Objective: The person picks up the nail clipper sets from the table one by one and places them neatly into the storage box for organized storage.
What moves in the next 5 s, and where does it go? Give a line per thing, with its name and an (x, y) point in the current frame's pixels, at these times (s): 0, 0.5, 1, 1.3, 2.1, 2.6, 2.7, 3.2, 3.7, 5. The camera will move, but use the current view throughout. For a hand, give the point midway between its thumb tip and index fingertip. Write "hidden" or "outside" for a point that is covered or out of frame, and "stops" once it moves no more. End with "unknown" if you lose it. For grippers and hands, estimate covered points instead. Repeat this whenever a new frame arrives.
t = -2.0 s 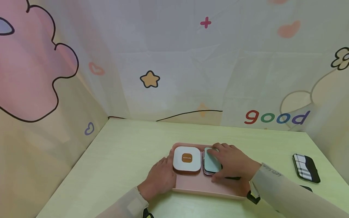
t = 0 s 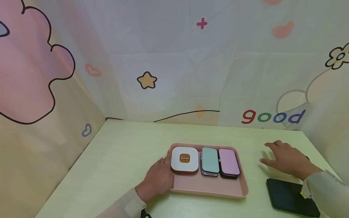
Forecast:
black and white plaid nail clipper case: (301, 165) (301, 166) (301, 166) (301, 165) (294, 164) (289, 163) (287, 163) (274, 161) (260, 160) (235, 152)
right hand: (258, 151) (277, 152) (289, 157) (289, 159) unknown

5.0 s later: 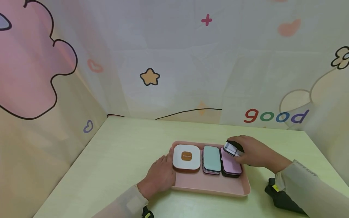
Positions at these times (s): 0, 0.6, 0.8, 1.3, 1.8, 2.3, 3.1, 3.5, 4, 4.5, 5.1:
black and white plaid nail clipper case: (237, 151) (227, 155) (225, 155) stops
large dark green nail clipper case: (287, 200) (287, 200) (287, 200) (287, 200) (287, 200) (287, 200) (287, 200) (287, 200) (287, 200) (287, 200) (300, 198)
right hand: (228, 147) (218, 150) (217, 151) (215, 152) (214, 154) (215, 153) (223, 156) (234, 155) (251, 167) (271, 182) (279, 191)

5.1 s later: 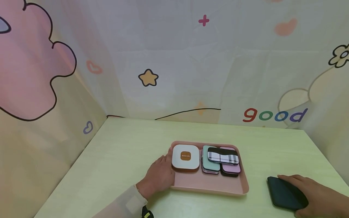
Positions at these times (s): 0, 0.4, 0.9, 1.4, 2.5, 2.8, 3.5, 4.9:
large dark green nail clipper case: (293, 195) (291, 193) (286, 182) (272, 170) (235, 158) (229, 157) (215, 153) (187, 154)
right hand: (278, 190) (277, 190) (274, 179) (265, 169) (239, 159) (231, 157) (217, 153) (191, 152)

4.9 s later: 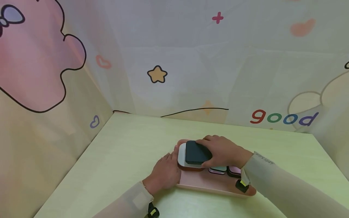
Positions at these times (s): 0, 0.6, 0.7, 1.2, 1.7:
large dark green nail clipper case: (203, 154) (197, 154) stops
right hand: (198, 151) (191, 151) stops

